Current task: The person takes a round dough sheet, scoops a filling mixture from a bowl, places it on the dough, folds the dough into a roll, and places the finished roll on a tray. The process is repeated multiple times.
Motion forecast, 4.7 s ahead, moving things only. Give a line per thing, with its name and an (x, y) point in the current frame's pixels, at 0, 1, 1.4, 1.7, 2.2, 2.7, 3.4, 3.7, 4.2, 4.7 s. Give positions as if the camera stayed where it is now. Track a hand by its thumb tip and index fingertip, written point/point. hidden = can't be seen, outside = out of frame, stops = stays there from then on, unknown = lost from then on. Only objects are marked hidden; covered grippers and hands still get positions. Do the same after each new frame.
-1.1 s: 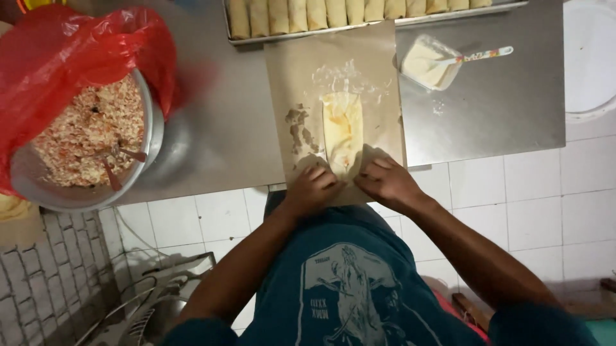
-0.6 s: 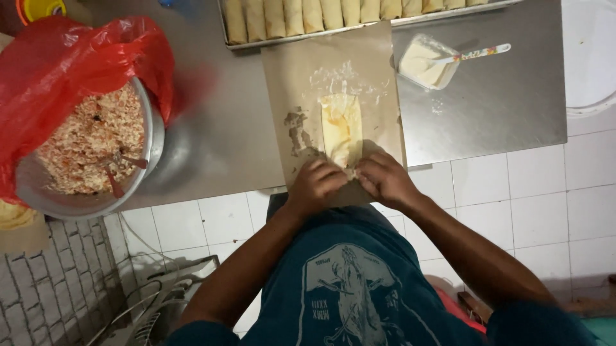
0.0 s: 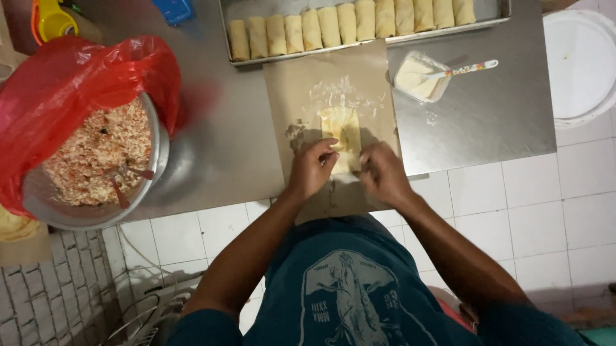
pale yellow filled dough roll: (344, 144) (339, 139) (340, 140) (343, 139) (339, 137) (338, 131) (339, 127) (339, 122) (338, 114) (335, 115)
left hand: (336, 155)/(337, 141) (339, 165)/(344, 156) (338, 150)/(343, 147) (338, 156)/(341, 147) (336, 155)/(338, 135) (332, 136)/(333, 124) (330, 140)/(335, 121) (334, 137)/(339, 116) (328, 123)/(331, 111) (310, 145)/(309, 128)
right hand: (361, 169)/(361, 160) (341, 164)/(339, 134) (342, 155)/(343, 142) (343, 155)/(342, 147) (347, 149)/(344, 134) (346, 142)/(346, 126) (348, 137)/(345, 117) (346, 135)/(346, 113) (349, 122)/(349, 106) (340, 125)/(331, 97)

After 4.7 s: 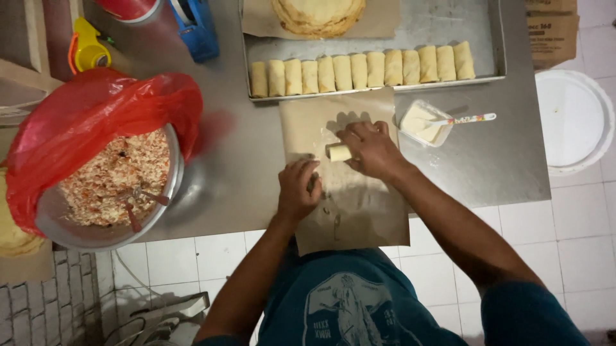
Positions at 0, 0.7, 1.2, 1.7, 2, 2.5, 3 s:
pale yellow filled dough roll: (344, 152) (344, 147) (367, 112) (435, 142) (507, 86) (478, 57) (464, 62)
left hand: (319, 179)/(320, 163) (321, 179)/(321, 165) (320, 182)/(319, 170) (465, 173)/(427, 121) (441, 184)/(408, 145) (357, 227)/(331, 211) (339, 238)/(315, 227)
right hand: (348, 161)/(341, 135) (346, 151)/(340, 136) (374, 108)/(371, 107) (435, 131)/(432, 133) (510, 76)/(511, 78) (475, 54)/(484, 60) (478, 60)/(479, 60)

